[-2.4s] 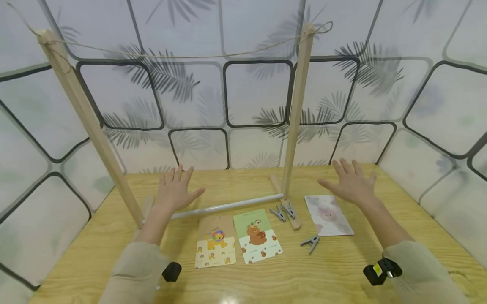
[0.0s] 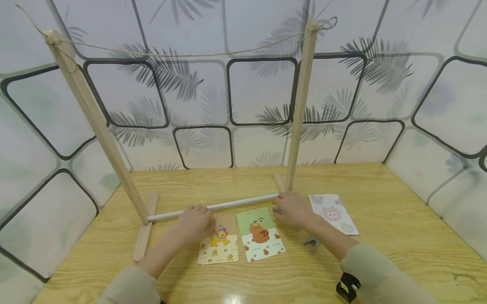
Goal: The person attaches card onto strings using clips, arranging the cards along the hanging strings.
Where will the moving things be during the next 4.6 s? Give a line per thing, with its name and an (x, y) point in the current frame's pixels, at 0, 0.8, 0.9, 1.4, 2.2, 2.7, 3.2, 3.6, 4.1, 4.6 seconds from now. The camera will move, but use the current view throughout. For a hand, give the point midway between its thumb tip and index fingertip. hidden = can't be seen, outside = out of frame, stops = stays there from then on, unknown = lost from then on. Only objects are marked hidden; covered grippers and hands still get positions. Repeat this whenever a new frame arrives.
yellow lion card: (219, 238) (219, 238) (219, 239) (221, 240) (220, 241) (218, 239) (212, 232) (211, 226) (205, 208) (187, 190)
gray clothespin clip: (278, 210) (277, 210) (277, 210) hidden hidden hidden hidden hidden (271, 189) (265, 175)
left hand: (210, 225) (216, 223) (216, 223) (216, 226) (213, 225) (206, 215) (199, 209) (196, 205) (192, 194) (173, 172)
right hand: (273, 208) (274, 211) (275, 211) (274, 209) (272, 204) (272, 199) (272, 195) (271, 192) (270, 187) (264, 174)

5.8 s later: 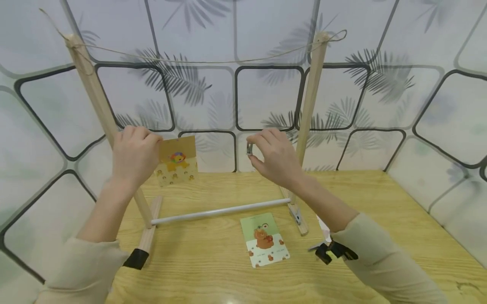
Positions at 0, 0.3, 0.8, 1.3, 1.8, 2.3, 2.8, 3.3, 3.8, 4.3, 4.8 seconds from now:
yellow lion card: (177, 161) (172, 151) (168, 139) (169, 129) (165, 124) (164, 118) (161, 116) (162, 113) (163, 110) (164, 102) (164, 98)
gray clothespin clip: (250, 149) (242, 134) (231, 115) (221, 84) (212, 66) (206, 69) (203, 65) (190, 66) (171, 66) (161, 67) (159, 66)
left hand: (157, 139) (153, 128) (146, 115) (146, 103) (142, 98) (140, 92) (134, 90) (135, 86) (136, 82) (135, 72) (136, 70)
right hand: (249, 147) (242, 131) (230, 113) (226, 83) (219, 66) (211, 67) (208, 62) (198, 62) (179, 62) (177, 63) (175, 64)

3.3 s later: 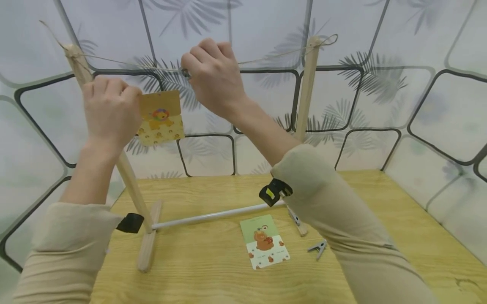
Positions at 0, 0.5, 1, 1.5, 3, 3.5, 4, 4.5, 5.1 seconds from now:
yellow lion card: (160, 118) (161, 116) (162, 107) (162, 104) (163, 117) stops
gray clothespin clip: (186, 73) (169, 73) (159, 74) (156, 73) (154, 69) stops
left hand: (133, 92) (135, 89) (133, 80) (134, 78) (138, 78) (157, 99) (176, 127) (193, 142) (217, 169)
right hand: (194, 68) (176, 69) (174, 69) (172, 71) (175, 79) (199, 108) (237, 122) (269, 155) (293, 186)

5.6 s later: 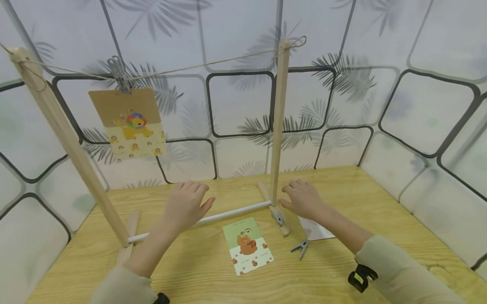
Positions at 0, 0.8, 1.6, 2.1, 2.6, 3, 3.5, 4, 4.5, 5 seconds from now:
green bear card: (247, 246) (247, 246) (247, 246) (248, 246) (250, 246) (248, 243) (245, 238) (241, 229) (241, 224) (234, 207)
gray clothespin clip: (278, 218) (278, 218) (275, 214) (273, 212) (273, 211) (273, 211) (274, 211) (274, 207) (273, 203) (273, 200)
left hand: (210, 195) (232, 217) (234, 228) (234, 228) (231, 225) (228, 222) (226, 215) (221, 207) (221, 201) (217, 195)
right hand: (282, 197) (284, 210) (274, 213) (272, 214) (275, 214) (274, 213) (275, 211) (274, 206) (272, 200) (272, 194)

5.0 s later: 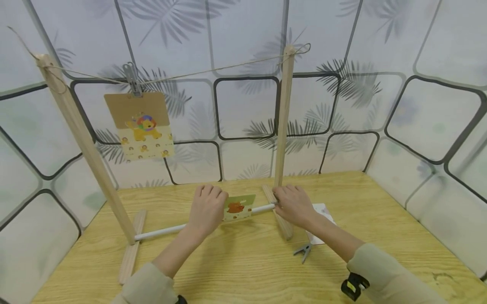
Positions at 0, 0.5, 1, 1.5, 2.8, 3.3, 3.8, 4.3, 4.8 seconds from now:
green bear card: (237, 208) (230, 197) (227, 182) (223, 171) (216, 148) (217, 142) (214, 135) (209, 128) (208, 120)
gray clothespin clip: (276, 203) (274, 196) (275, 181) (272, 168) (266, 139) (265, 132) (261, 121) (254, 112) (245, 94)
left hand: (222, 196) (214, 182) (209, 173) (204, 161) (194, 135) (194, 131) (190, 124) (185, 114) (185, 105)
right hand: (276, 197) (272, 191) (272, 179) (270, 166) (266, 136) (265, 130) (264, 120) (259, 109) (251, 91)

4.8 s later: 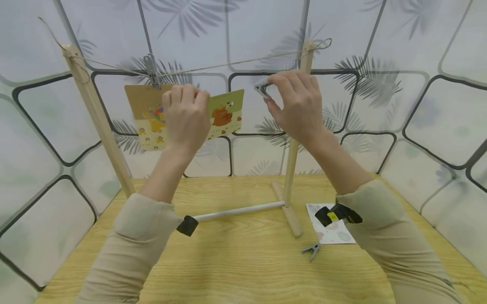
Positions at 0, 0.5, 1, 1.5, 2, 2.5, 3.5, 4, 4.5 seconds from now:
green bear card: (224, 114) (227, 110) (227, 109) (226, 107) (226, 105) (222, 104) (222, 99) (220, 92) (225, 114)
gray clothespin clip: (263, 89) (254, 78) (241, 70) (237, 66) (237, 67) (231, 71) (230, 73) (228, 73) (225, 68)
left hand: (201, 98) (202, 95) (204, 89) (204, 88) (204, 86) (200, 86) (201, 83) (203, 82) (206, 76)
right hand: (268, 86) (259, 72) (248, 68) (243, 64) (240, 62) (234, 67) (232, 72) stops

